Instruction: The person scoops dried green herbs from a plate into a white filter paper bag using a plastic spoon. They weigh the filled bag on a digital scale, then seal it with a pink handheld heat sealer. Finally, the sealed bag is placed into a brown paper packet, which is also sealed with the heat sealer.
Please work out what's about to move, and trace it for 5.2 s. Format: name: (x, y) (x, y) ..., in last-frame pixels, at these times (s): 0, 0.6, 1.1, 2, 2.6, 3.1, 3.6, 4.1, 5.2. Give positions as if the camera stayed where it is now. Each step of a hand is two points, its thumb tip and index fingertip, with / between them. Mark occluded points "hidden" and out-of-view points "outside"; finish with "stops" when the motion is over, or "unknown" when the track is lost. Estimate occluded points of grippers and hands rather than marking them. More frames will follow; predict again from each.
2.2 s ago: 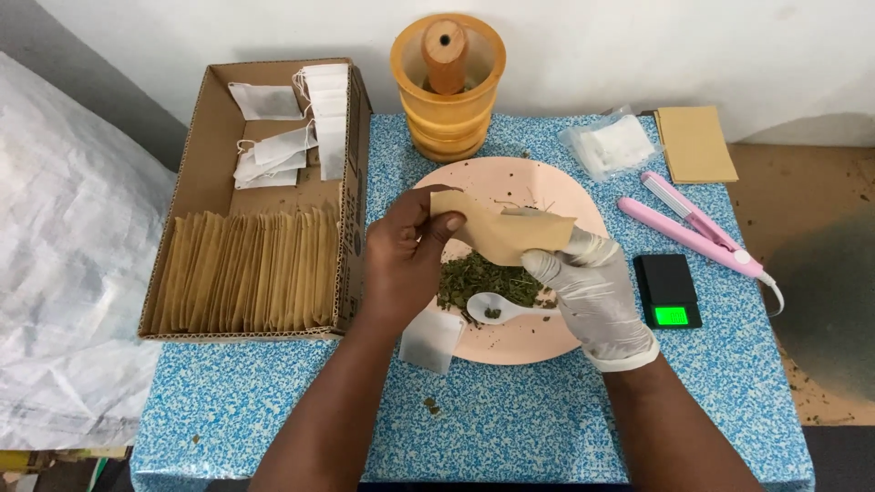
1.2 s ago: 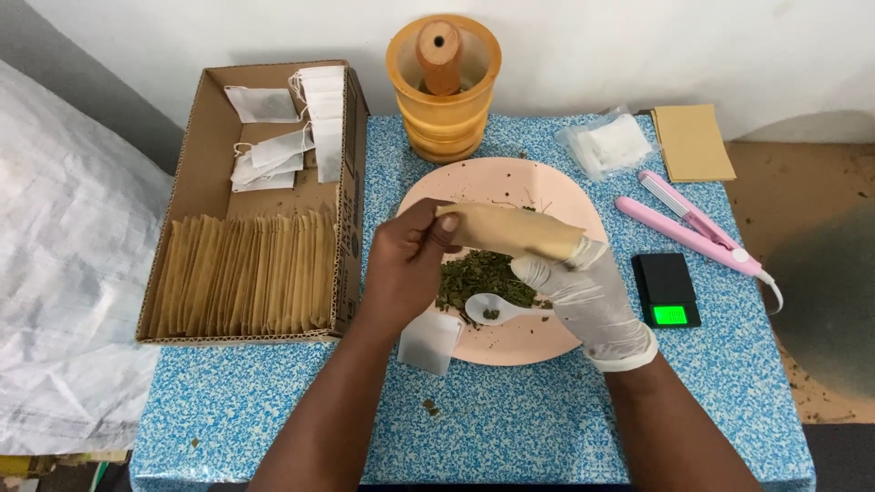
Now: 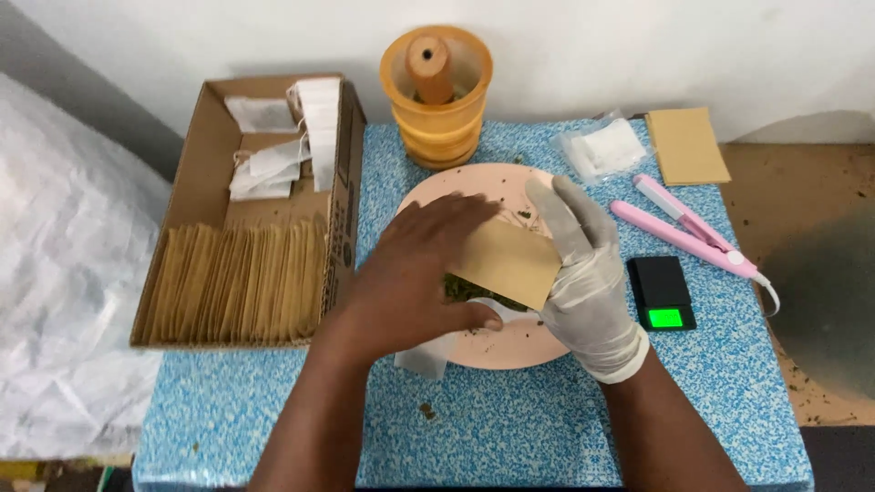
brown paper packet: (503, 262) (475, 264) (467, 266) (415, 252) (431, 261) (449, 261) (458, 267) (460, 270) (453, 260)
filled white filter bag: (424, 355) (424, 355) (424, 355) (424, 355) (414, 356) (539, 244) (530, 253) (530, 251) (518, 247)
left hand: (498, 322)/(499, 207) (465, 299)/(496, 219) (466, 301)/(493, 228) (430, 289)/(424, 194) (447, 293)/(433, 209) (463, 287)/(438, 213) (462, 294)/(451, 220) (465, 300)/(455, 222) (462, 286)/(444, 213)
right hand: (501, 274)/(540, 196) (503, 266)/(501, 269) (519, 272)/(486, 276) (500, 276)/(486, 255) (411, 339)/(395, 308) (564, 244)/(571, 225) (559, 251)/(556, 231) (556, 248)/(551, 226) (542, 246)/(543, 232)

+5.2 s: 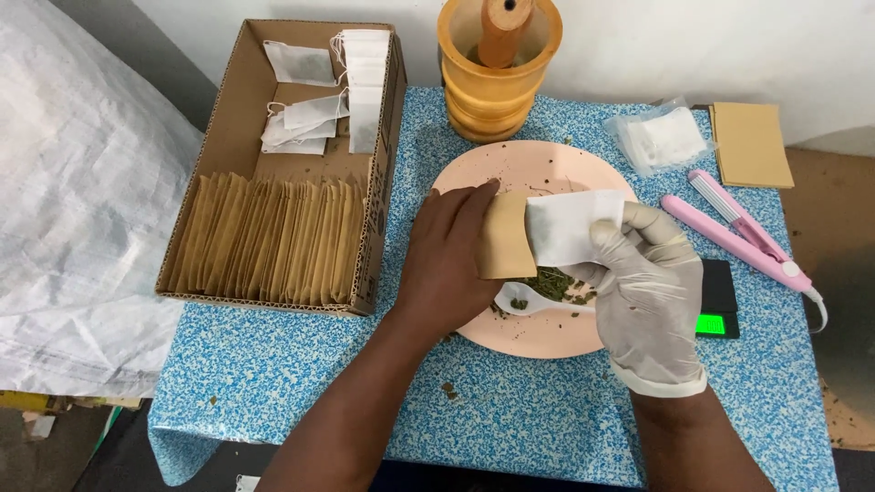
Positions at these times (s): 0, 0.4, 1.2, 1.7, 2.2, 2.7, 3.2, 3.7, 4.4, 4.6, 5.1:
brown paper packet: (498, 236) (500, 237) (502, 241) (505, 244) (506, 245) (510, 250) (516, 256) (519, 262) (514, 265) (512, 269) (510, 286)
filled white filter bag: (573, 228) (563, 233) (558, 237) (557, 242) (556, 246) (554, 250) hidden hidden hidden hidden hidden
left hand: (502, 265)/(494, 185) (493, 265)/(496, 187) (494, 260)/(502, 190) (498, 262)/(505, 195) (492, 266)/(506, 194) (501, 267)/(513, 199) (507, 269)/(523, 208) (506, 282)/(531, 217) (505, 292)/(531, 213) (502, 309)/(533, 217) (515, 317)/(555, 244)
right hand: (601, 229)/(601, 214) (573, 237)/(581, 223) (561, 237)/(576, 226) (550, 248)/(566, 242) (558, 243)/(570, 234) (540, 249)/(556, 241) (528, 261)/(544, 246) (518, 274)/(526, 248) (548, 253)/(543, 218) (555, 271)/(551, 267) (526, 315)/(531, 301)

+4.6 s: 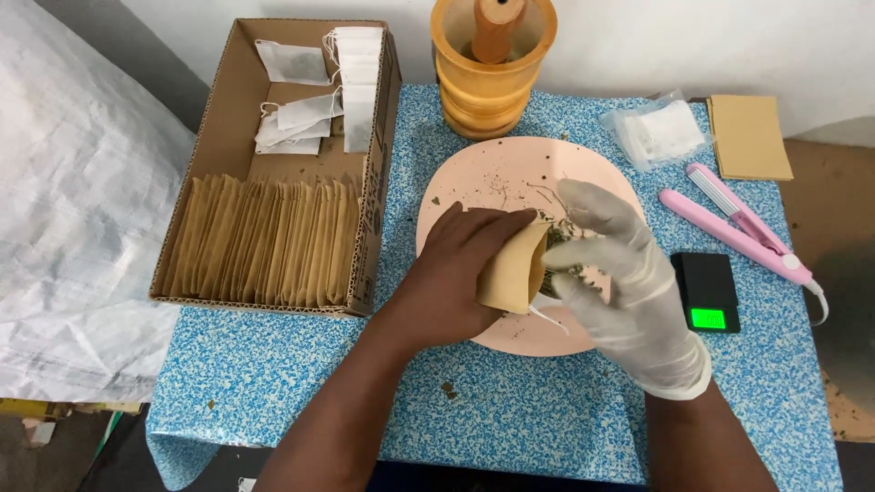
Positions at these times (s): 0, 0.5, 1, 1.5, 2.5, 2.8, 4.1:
brown paper packet: (509, 268) (507, 286) (507, 302) (518, 265) (509, 293) (502, 301) (503, 292)
left hand: (499, 309)/(530, 216) (513, 317)/(552, 243) (515, 324)/(566, 277) (466, 268)/(510, 221) (509, 312)/(546, 252) (494, 323)/(539, 263) (496, 316)/(534, 252)
right hand: (552, 270)/(548, 266) (523, 315)/(528, 300) (496, 331)/(539, 320) (536, 276)/(535, 272) (524, 298)/(507, 246) (502, 317)/(535, 318) (521, 293)/(544, 304)

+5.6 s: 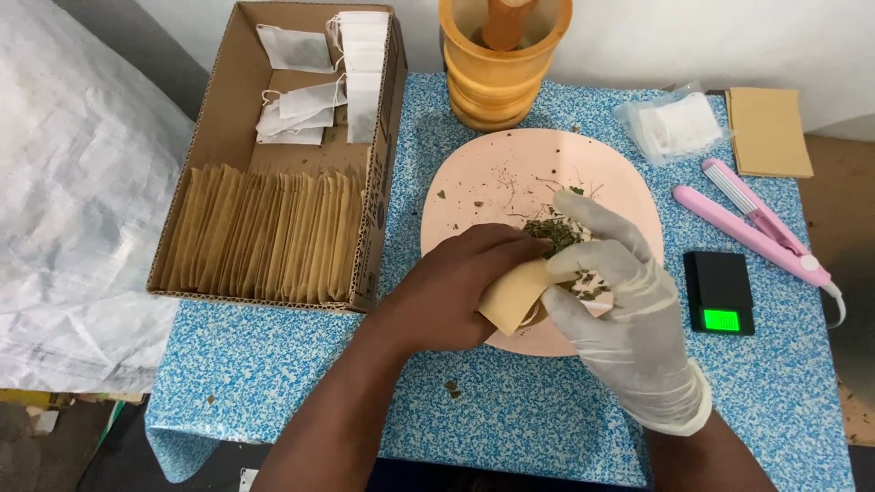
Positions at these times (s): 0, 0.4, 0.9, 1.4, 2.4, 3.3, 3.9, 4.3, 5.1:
brown paper packet: (513, 294) (508, 279) (508, 278) (515, 294) (534, 285) (539, 271) (550, 274) (537, 246) (534, 246)
left hand: (515, 316)/(548, 248) (496, 308)/(530, 230) (491, 307)/(529, 230) (520, 321)/(545, 245) (513, 305)/(555, 246) (543, 275)/(544, 278) (540, 281)/(547, 278) (526, 270)/(536, 268) (540, 262)/(541, 258)
right hand: (547, 287)/(552, 271) (564, 291)/(559, 285) (531, 298)/(532, 293) (537, 292)/(537, 271) (557, 303)/(540, 233) (559, 283)/(555, 221) (563, 290)/(560, 221) (565, 297)/(559, 219) (564, 281)/(566, 196)

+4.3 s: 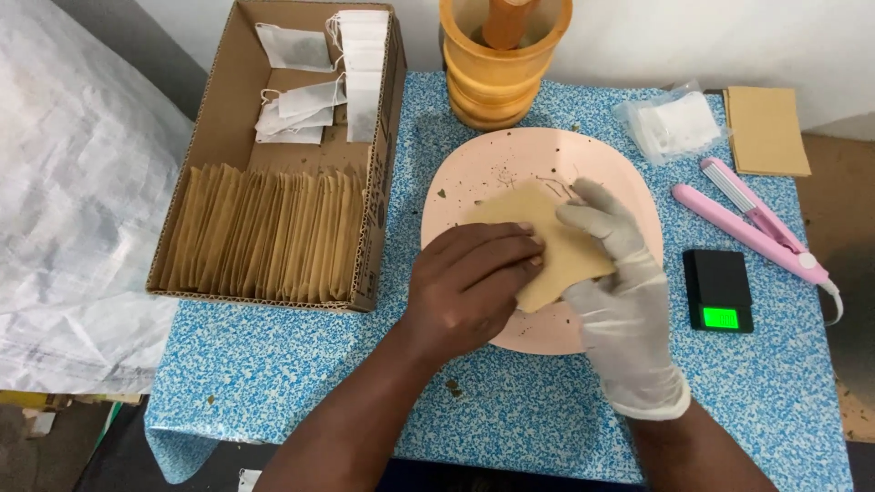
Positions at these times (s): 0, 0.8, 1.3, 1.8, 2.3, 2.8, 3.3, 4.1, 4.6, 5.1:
brown paper packet: (539, 245) (536, 245) (548, 246) (555, 248) (561, 248) (561, 244) (562, 243) (558, 235) stops
left hand: (528, 269)/(538, 267) (541, 261)/(542, 257) (531, 258)/(540, 261) (528, 261)/(541, 261) (550, 264)/(574, 271) (559, 274)/(570, 268) (551, 266)/(565, 268) (544, 261)/(550, 250) stops
right hand: (566, 296)/(560, 218) (565, 280)/(567, 195) (578, 273)/(571, 195) (580, 270)/(593, 188) (584, 266)/(587, 191) (577, 264)/(588, 193) (573, 252)/(587, 194) (582, 257)/(580, 254) (569, 252)/(570, 251) (573, 252)/(569, 256)

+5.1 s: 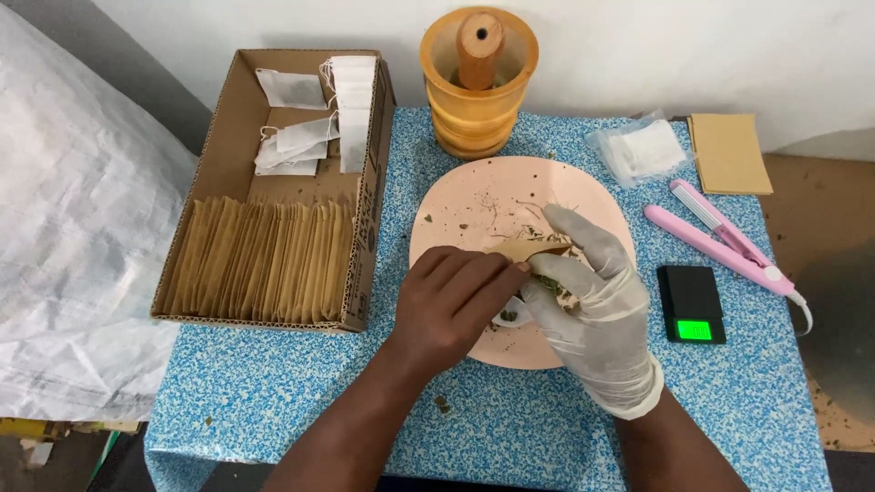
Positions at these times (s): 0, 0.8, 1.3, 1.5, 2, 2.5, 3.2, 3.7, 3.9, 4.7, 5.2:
brown paper packet: (525, 251) (512, 262) (508, 262) (511, 257) (505, 265) (501, 266) (504, 272) (507, 293) (515, 302) (490, 255) (485, 252)
left hand: (520, 277)/(524, 269) (500, 269)/(503, 254) (491, 265)/(499, 248) (482, 261)/(491, 245) (473, 264)/(491, 253) (476, 273)/(488, 248) (493, 284)/(500, 247) (499, 297)/(498, 236) (501, 304)/(502, 252) (476, 253)/(471, 240) (474, 253)/(466, 229)
right hand: (542, 269)/(537, 272) (527, 275)/(530, 266) (525, 276)/(533, 264) (539, 272)/(557, 246) (541, 259)/(535, 255) (539, 263)/(534, 261) (538, 266)/(537, 259) (539, 284)/(538, 273) (535, 283)/(529, 274) (735, 226)/(760, 199) (734, 266)/(730, 222)

